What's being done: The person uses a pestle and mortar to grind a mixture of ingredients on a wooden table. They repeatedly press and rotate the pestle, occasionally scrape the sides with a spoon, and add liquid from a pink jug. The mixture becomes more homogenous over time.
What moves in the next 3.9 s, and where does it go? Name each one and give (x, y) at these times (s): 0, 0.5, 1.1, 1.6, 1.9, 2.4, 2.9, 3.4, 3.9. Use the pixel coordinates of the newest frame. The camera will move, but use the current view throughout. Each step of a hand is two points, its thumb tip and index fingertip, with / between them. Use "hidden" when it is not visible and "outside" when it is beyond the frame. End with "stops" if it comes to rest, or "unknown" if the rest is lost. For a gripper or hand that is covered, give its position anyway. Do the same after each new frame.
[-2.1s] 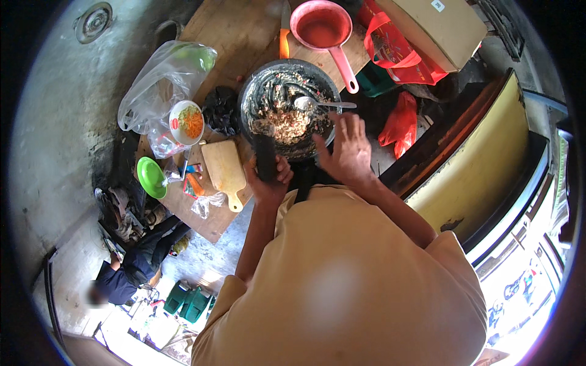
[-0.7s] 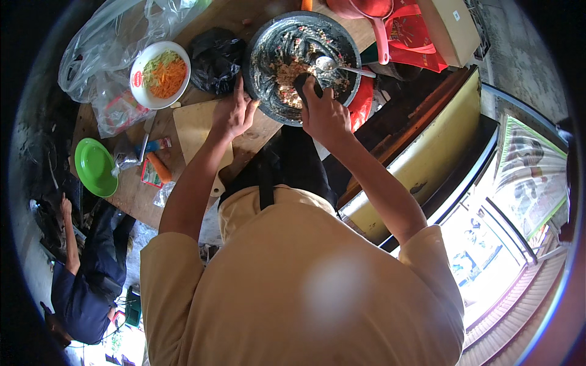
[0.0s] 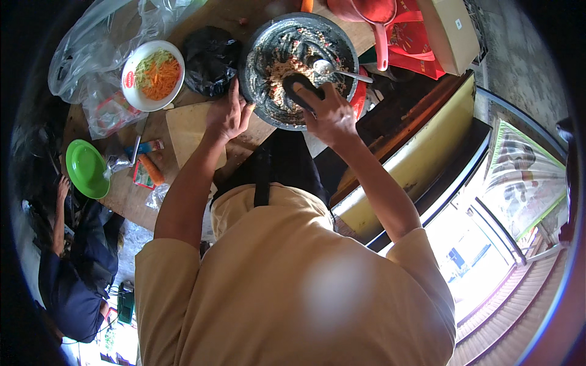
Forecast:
dark stone pestle: (301, 91) (326, 100) (297, 82) (300, 61) (297, 78) (300, 94) (289, 100) (310, 96) (306, 95)
right hand: (308, 109)/(295, 87) (316, 107)/(329, 90) (296, 99)/(306, 73) (295, 72)/(302, 47) (293, 93)/(303, 63) (298, 108)/(297, 78) (299, 120)/(280, 99) (308, 117)/(305, 93) (298, 106)/(318, 83)

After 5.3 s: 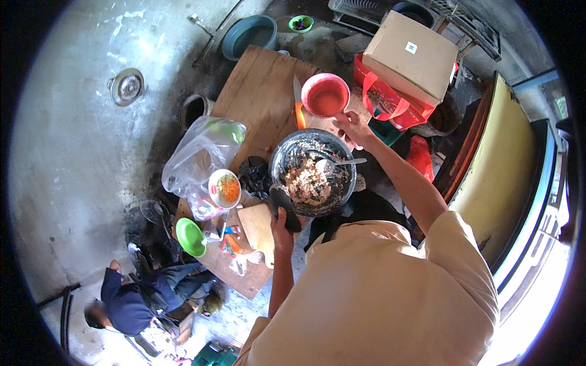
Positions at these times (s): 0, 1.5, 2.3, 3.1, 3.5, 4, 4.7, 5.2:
dark stone pestle: (285, 209) (260, 203) (251, 211) (259, 207) (257, 204) (254, 203) (250, 201) (247, 202)
metal spoon: (338, 164) (313, 167) (302, 170) (314, 198) (306, 206) (297, 205) (304, 187) (295, 192)
left hand: (278, 207)/(287, 208) (253, 206)/(264, 206) (243, 216)/(254, 213) (251, 209)/(265, 212) (248, 206)/(262, 207) (243, 204)/(257, 206) (231, 200)/(255, 198) (225, 201)/(251, 199)
right hand: (333, 122)/(340, 122) (331, 170)/(332, 166) (319, 163)/(314, 159) (330, 213)/(329, 202) (318, 220)/(320, 210) (300, 225)/(304, 216) (297, 209)/(306, 200) (294, 214)/(300, 207)

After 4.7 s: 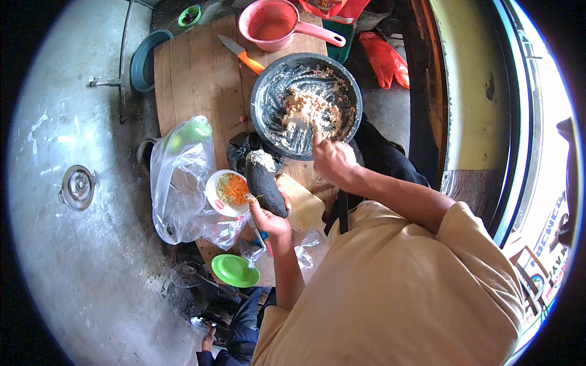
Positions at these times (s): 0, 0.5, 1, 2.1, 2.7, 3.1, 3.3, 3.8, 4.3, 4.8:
dark stone pestle: (265, 183) (262, 187) (255, 195) (281, 196) (295, 180) (295, 155) (289, 154) (299, 162) (306, 179) (306, 179)
metal spoon: (309, 127) (302, 141) (294, 141) (337, 129) (347, 118) (344, 127) (343, 130) (337, 85) (351, 98) (337, 115)
left hand: (244, 198)/(267, 177) (238, 204)/(264, 182) (231, 216)/(256, 189) (267, 214)/(285, 197) (280, 194)/(301, 187) (283, 167)/(299, 162) (275, 165)/(293, 158) (286, 174)/(308, 167) (294, 193)/(314, 184) (292, 196)/(312, 175)
right hand: (318, 155)/(320, 139) (318, 164)/(318, 152) (310, 160)/(313, 153) (356, 144)/(340, 127) (375, 120)/(356, 115) (369, 122)/(345, 120) (368, 127)/(342, 124) (369, 78)/(343, 81) (370, 86)/(348, 89) (367, 127)/(346, 114)

